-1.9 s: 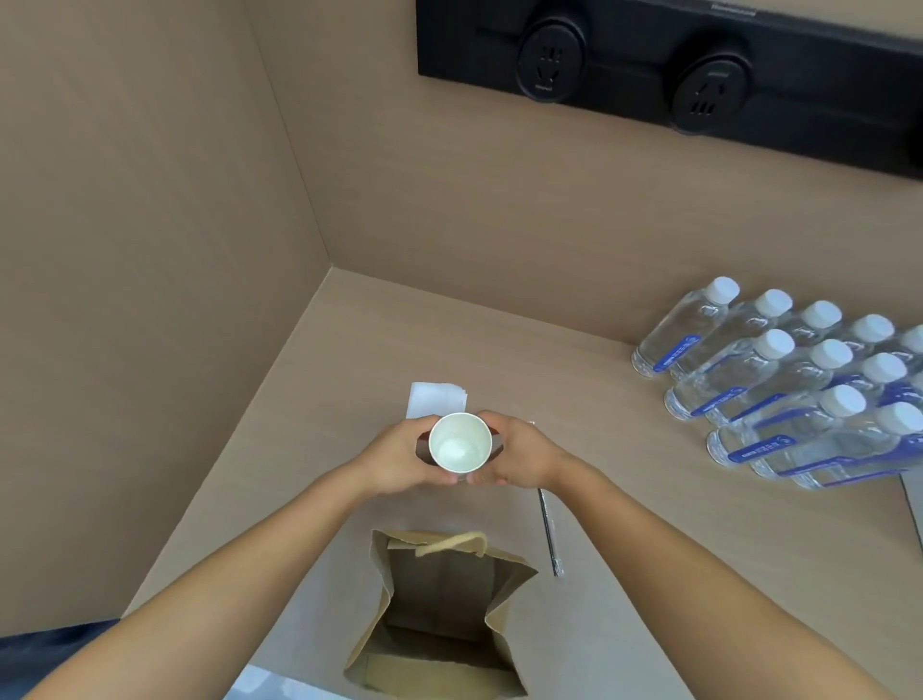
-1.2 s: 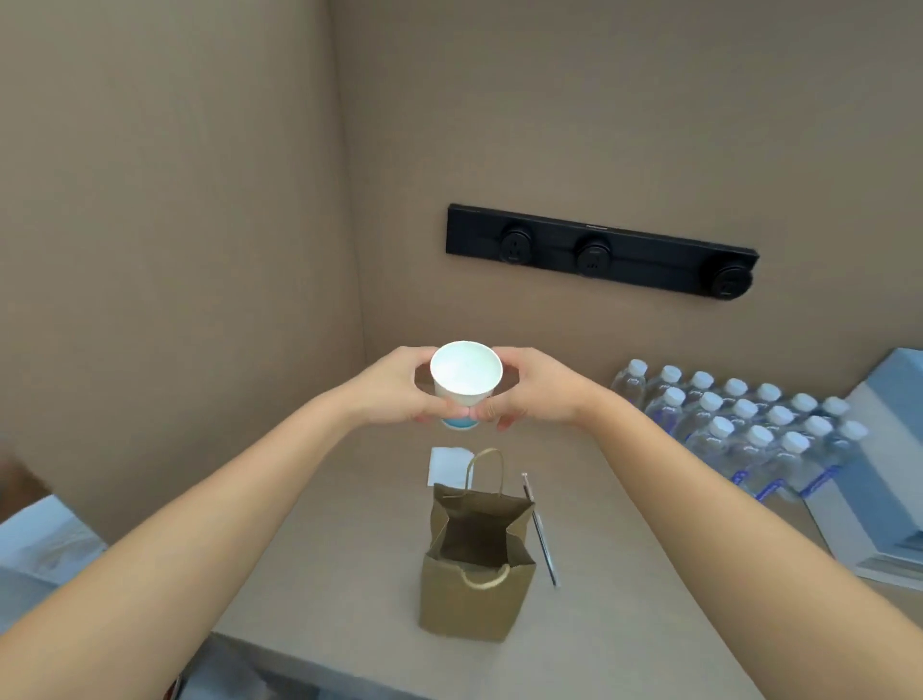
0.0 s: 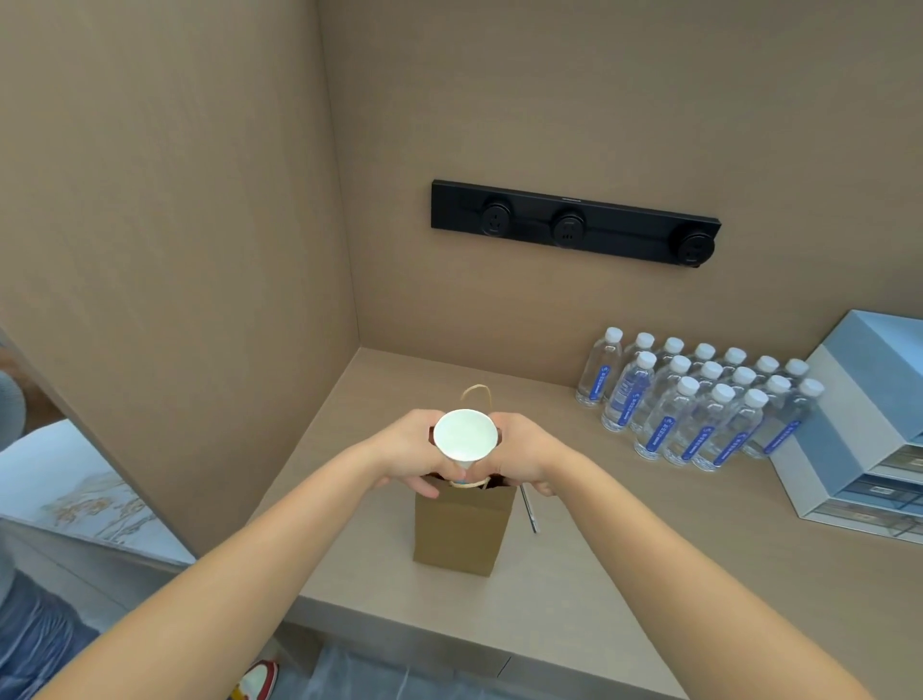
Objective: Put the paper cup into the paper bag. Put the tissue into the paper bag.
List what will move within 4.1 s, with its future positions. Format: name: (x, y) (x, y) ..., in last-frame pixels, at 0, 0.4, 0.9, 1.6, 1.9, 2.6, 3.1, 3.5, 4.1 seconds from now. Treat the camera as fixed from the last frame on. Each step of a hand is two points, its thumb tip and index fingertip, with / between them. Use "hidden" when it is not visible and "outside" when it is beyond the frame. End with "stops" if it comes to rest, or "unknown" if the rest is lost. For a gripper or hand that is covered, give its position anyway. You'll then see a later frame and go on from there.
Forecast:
white paper cup: (466, 440) (464, 455) (467, 472) hidden hidden (445, 525) (448, 526) (464, 514) (464, 514)
left hand: (460, 477)/(471, 437) (456, 496)/(456, 468) (458, 508)/(452, 475) (440, 497)/(443, 486) (434, 490)/(431, 497) (423, 508)/(430, 517) (425, 507)/(432, 510) (413, 490)/(425, 501) (408, 409)/(431, 421)
right hand: (464, 477)/(462, 446) (463, 493)/(470, 468) (468, 509)/(471, 459) (472, 509)/(474, 509) (470, 515)/(470, 508) (462, 524)/(463, 521) (470, 524)/(465, 509) (497, 468)/(495, 452) (517, 424)/(517, 435)

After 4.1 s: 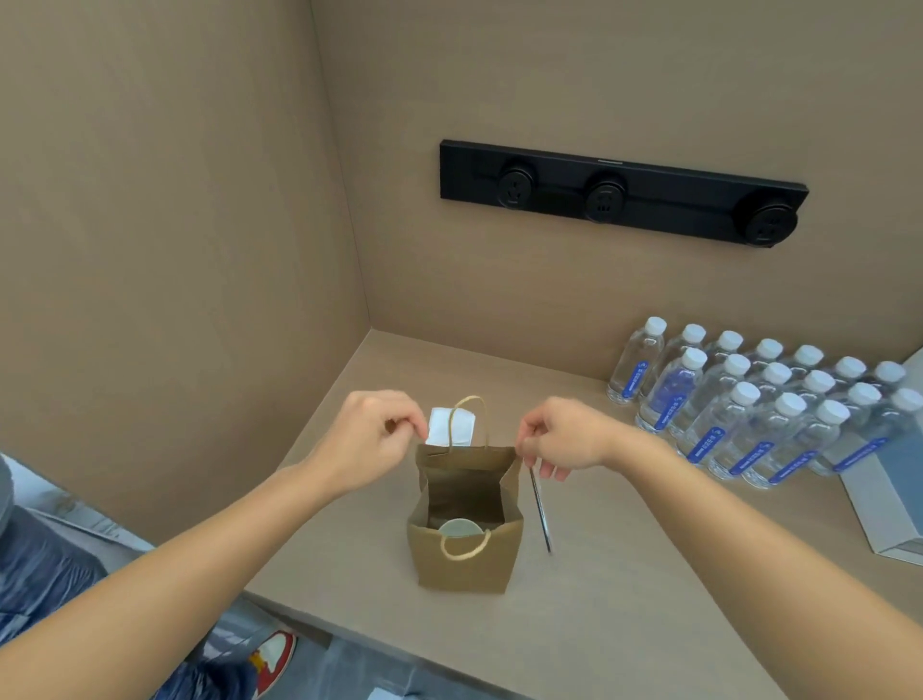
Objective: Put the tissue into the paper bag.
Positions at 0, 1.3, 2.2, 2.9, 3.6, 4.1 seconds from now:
folded white tissue: (451, 427) (454, 427) (389, 400) (484, 467) (501, 516) (496, 484)
left hand: (395, 424)/(420, 441) (446, 431)/(426, 428) (381, 411)/(384, 408) (443, 467)/(470, 459) (466, 494)/(490, 500) (460, 475)/(464, 482)
right hand: (526, 444)/(525, 457) (480, 522)/(492, 436) (485, 515)/(492, 440) (487, 522)/(492, 443) (494, 517)/(491, 441) (493, 516)/(492, 440)

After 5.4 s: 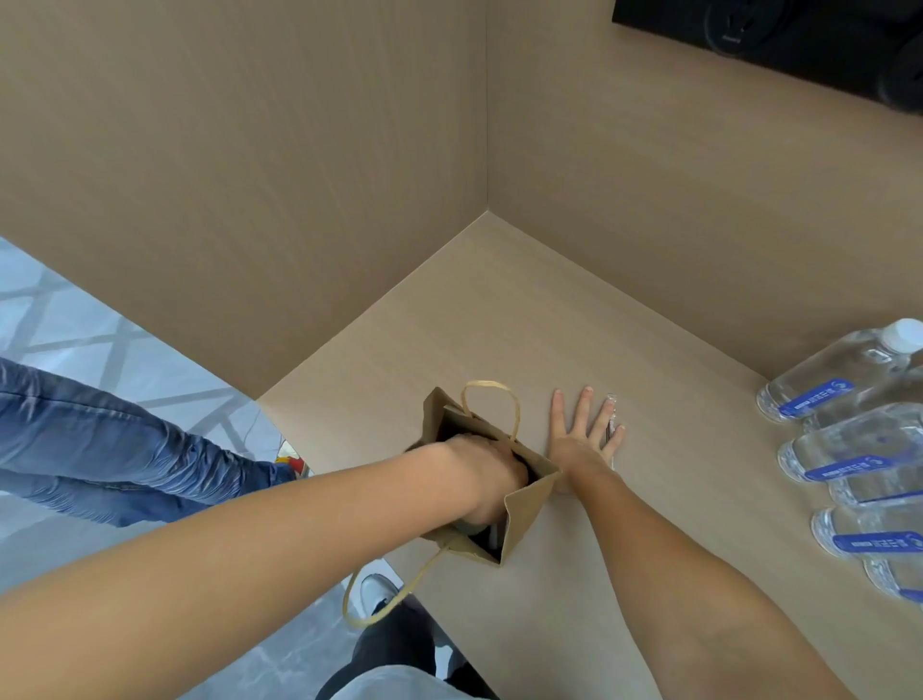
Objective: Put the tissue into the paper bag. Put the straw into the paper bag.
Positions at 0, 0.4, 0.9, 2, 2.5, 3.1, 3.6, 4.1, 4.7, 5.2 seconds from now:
black straw in clear wrapper: (613, 427) (613, 427) (613, 427) (570, 562) (592, 572) (341, 269) (462, 377) (490, 430) (486, 462) (466, 505)
left hand: (486, 505)/(493, 496) (505, 465)/(486, 459) (582, 655)/(595, 628) (528, 603)/(527, 590) (521, 649)/(518, 668) (443, 469)/(451, 494) (465, 440)/(474, 446) (493, 443)/(488, 447) (476, 426)/(488, 416) (378, 435)/(436, 435)
right hand: (521, 477)/(561, 393) (520, 469)/(559, 393) (599, 501)/(599, 451) (613, 556)/(597, 543) (627, 550)/(628, 518) (580, 554)/(627, 518) (581, 552)/(628, 517) (580, 551)/(627, 516) (581, 551)/(627, 516) (575, 549)/(620, 514)

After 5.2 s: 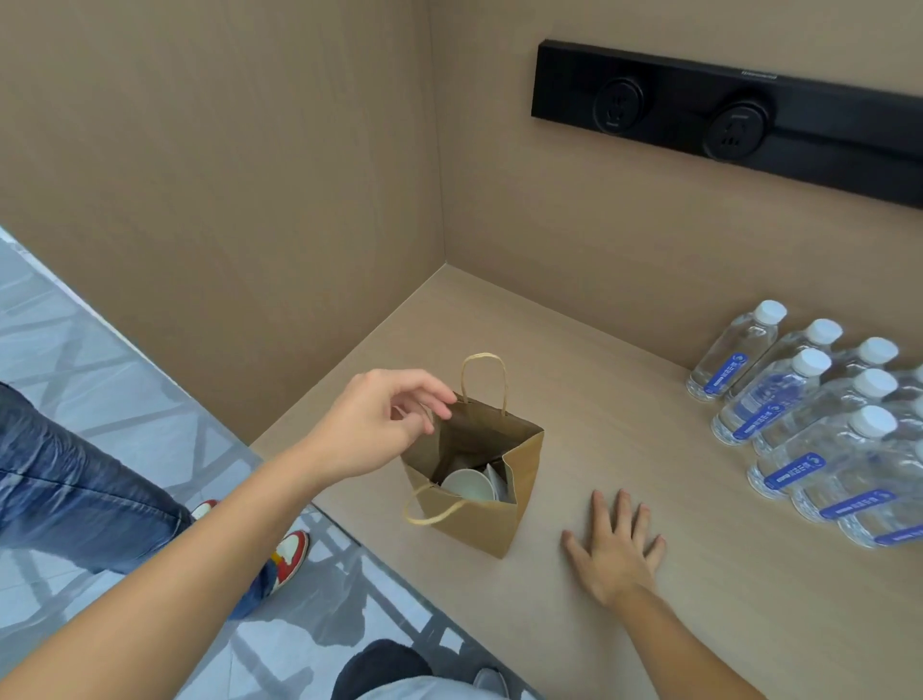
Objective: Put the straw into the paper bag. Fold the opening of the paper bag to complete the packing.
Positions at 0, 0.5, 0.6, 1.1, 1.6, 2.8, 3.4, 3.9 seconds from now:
brown paper bag: (476, 476) (476, 476) (472, 476) (462, 496) (459, 485) (458, 492) (466, 483) (461, 483)
left hand: (403, 416)/(451, 407) (410, 492)/(446, 392) (435, 503)/(453, 395) (434, 446)/(456, 444) (417, 438)/(433, 447) (467, 450)/(473, 442) (444, 432)/(466, 433) (456, 437)/(463, 430)
right hand: (568, 528)/(600, 493) (520, 566)/(554, 441) (489, 546)/(549, 433) (503, 491)/(496, 469) (507, 471)/(502, 455) (475, 463)/(482, 452) (518, 464)/(503, 462) (504, 458)/(499, 456)

